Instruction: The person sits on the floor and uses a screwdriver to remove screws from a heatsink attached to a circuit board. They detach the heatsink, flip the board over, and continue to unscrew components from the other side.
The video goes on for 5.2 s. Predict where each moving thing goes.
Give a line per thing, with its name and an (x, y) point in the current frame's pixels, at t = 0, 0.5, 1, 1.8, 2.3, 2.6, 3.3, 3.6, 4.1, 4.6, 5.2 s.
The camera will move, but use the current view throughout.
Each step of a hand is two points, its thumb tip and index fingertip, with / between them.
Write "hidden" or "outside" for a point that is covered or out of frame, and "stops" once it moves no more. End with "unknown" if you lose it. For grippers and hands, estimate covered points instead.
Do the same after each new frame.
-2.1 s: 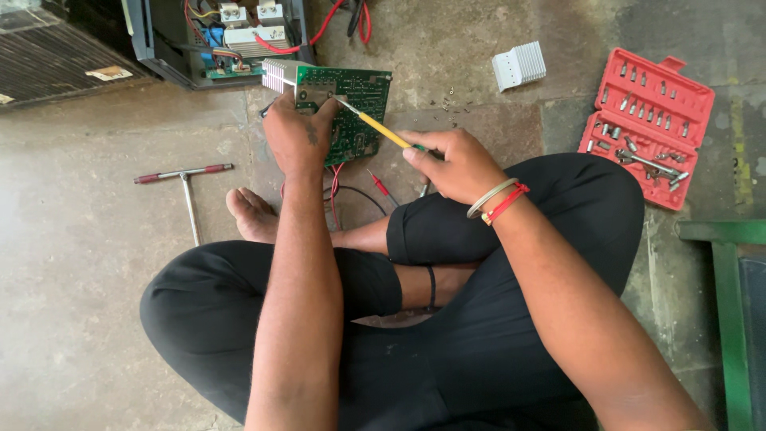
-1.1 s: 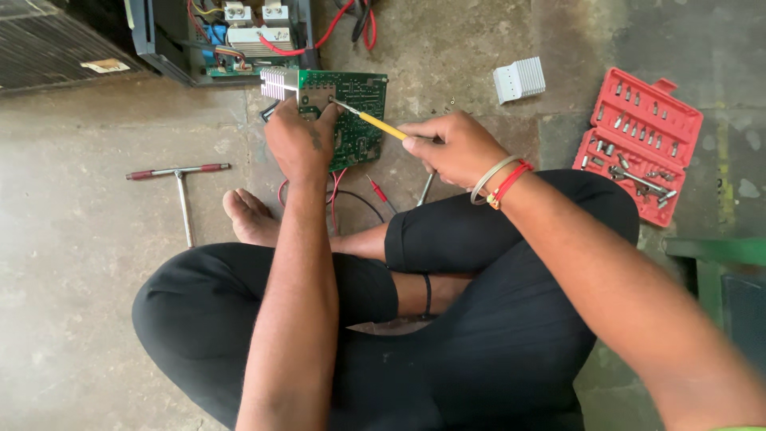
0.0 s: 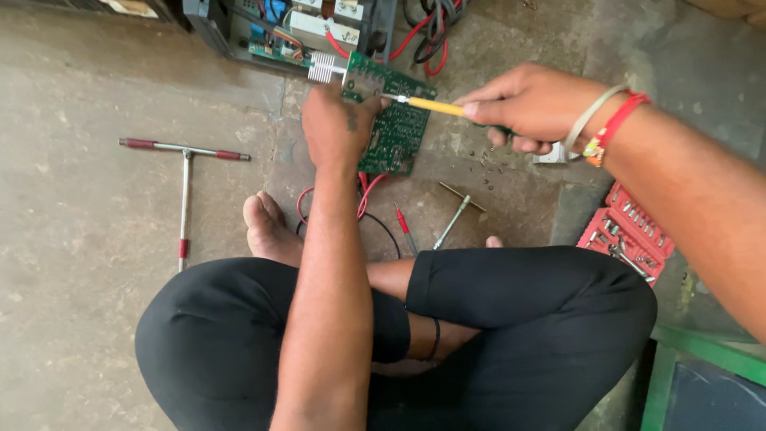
yellow screwdriver with green handle: (457, 110) (465, 99) (427, 91) (456, 109) (458, 104) (460, 111) (444, 118) (438, 116) (428, 115) (427, 107) (426, 108)
green circuit board with heatsink: (383, 116) (394, 101) (400, 103) (398, 114) (399, 113) (397, 106) stops
left hand: (386, 102)/(357, 100) (356, 87)/(339, 72) (403, 91)/(374, 88) (397, 101)/(364, 100) (397, 96)/(368, 93) (395, 91)/(366, 90) stops
right hand: (467, 114)/(455, 111) (440, 87)/(432, 90) (375, 71)/(373, 72) (467, 118)/(458, 111) (474, 121)/(460, 98) (470, 117)/(463, 112) (450, 128)/(447, 117) (439, 126)/(452, 134) (423, 124)/(441, 133) (433, 125)/(456, 142) (435, 131)/(449, 128)

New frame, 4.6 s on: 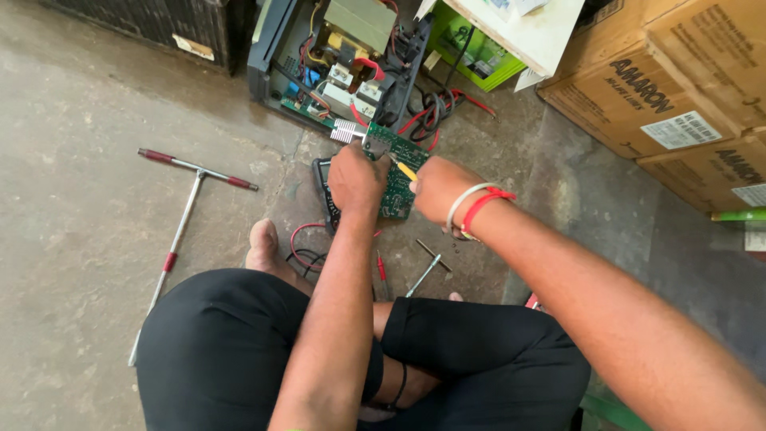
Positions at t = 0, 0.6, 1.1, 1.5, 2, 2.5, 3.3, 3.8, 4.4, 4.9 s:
yellow screwdriver with green handle: (414, 177) (413, 178) (410, 179) (414, 176) (430, 173) (436, 183) (440, 170) (454, 171) (457, 167) (458, 160)
right hand: (417, 192)/(432, 208) (418, 196)/(427, 196) (409, 194)/(421, 190) (411, 184)/(418, 184) (435, 185)/(432, 191) (441, 194)/(437, 179) (465, 189)/(448, 172) (464, 176)/(461, 176) (460, 172)/(463, 160) (463, 160)/(468, 156)

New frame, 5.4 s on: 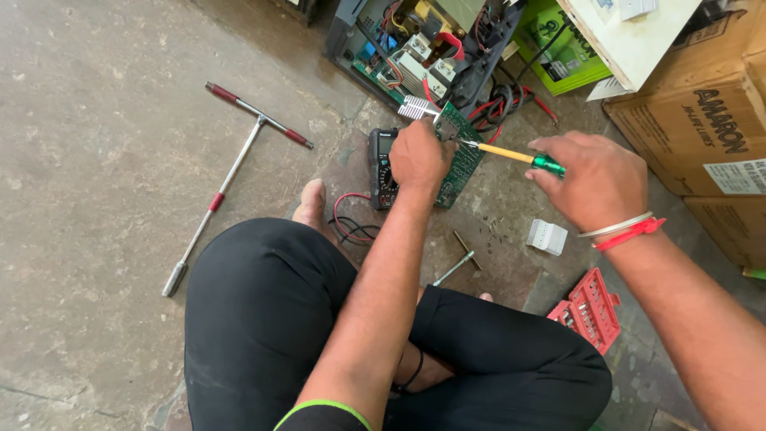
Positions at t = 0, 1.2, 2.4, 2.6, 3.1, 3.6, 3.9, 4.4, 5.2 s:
yellow screwdriver with green handle: (524, 158) (521, 167) (513, 153) (507, 178) (464, 163) (459, 158) (457, 154) (462, 162) (465, 163)
green circuit board with heatsink: (452, 153) (451, 155) (451, 153) (451, 154) (439, 162) (441, 165) (443, 166) (444, 169) (450, 169)
left hand: (454, 144)/(436, 133) (450, 146)/(430, 138) (450, 146)/(428, 136) (450, 146)/(428, 133) (446, 111)/(422, 135) (447, 124)/(424, 149) (440, 129)/(421, 144) (448, 143)/(430, 149) (451, 140)/(435, 147)
right hand: (527, 174)/(535, 151) (512, 175)/(526, 144) (518, 150)/(521, 151) (493, 179)/(507, 179) (444, 147)/(448, 145) (444, 146)/(447, 143) (451, 150)/(457, 147) (450, 152)/(453, 152) (454, 154)/(460, 153)

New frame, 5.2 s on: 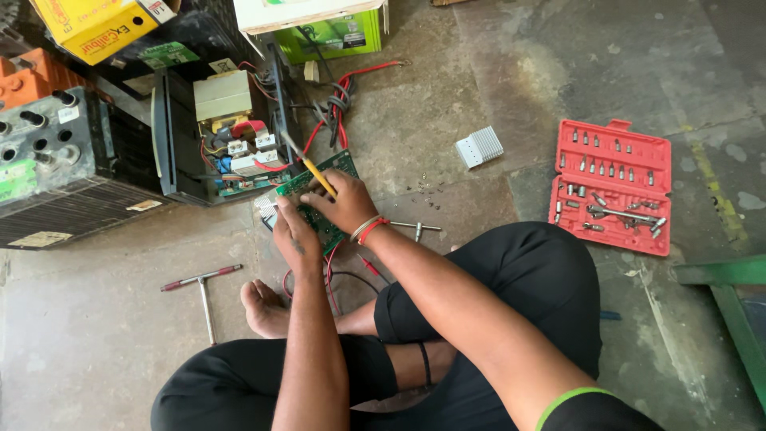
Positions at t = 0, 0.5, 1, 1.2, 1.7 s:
right hand: (307, 195)/(316, 186) (306, 193)/(317, 187) (306, 194)/(315, 190) (308, 193)/(310, 185) (325, 177)/(329, 172)

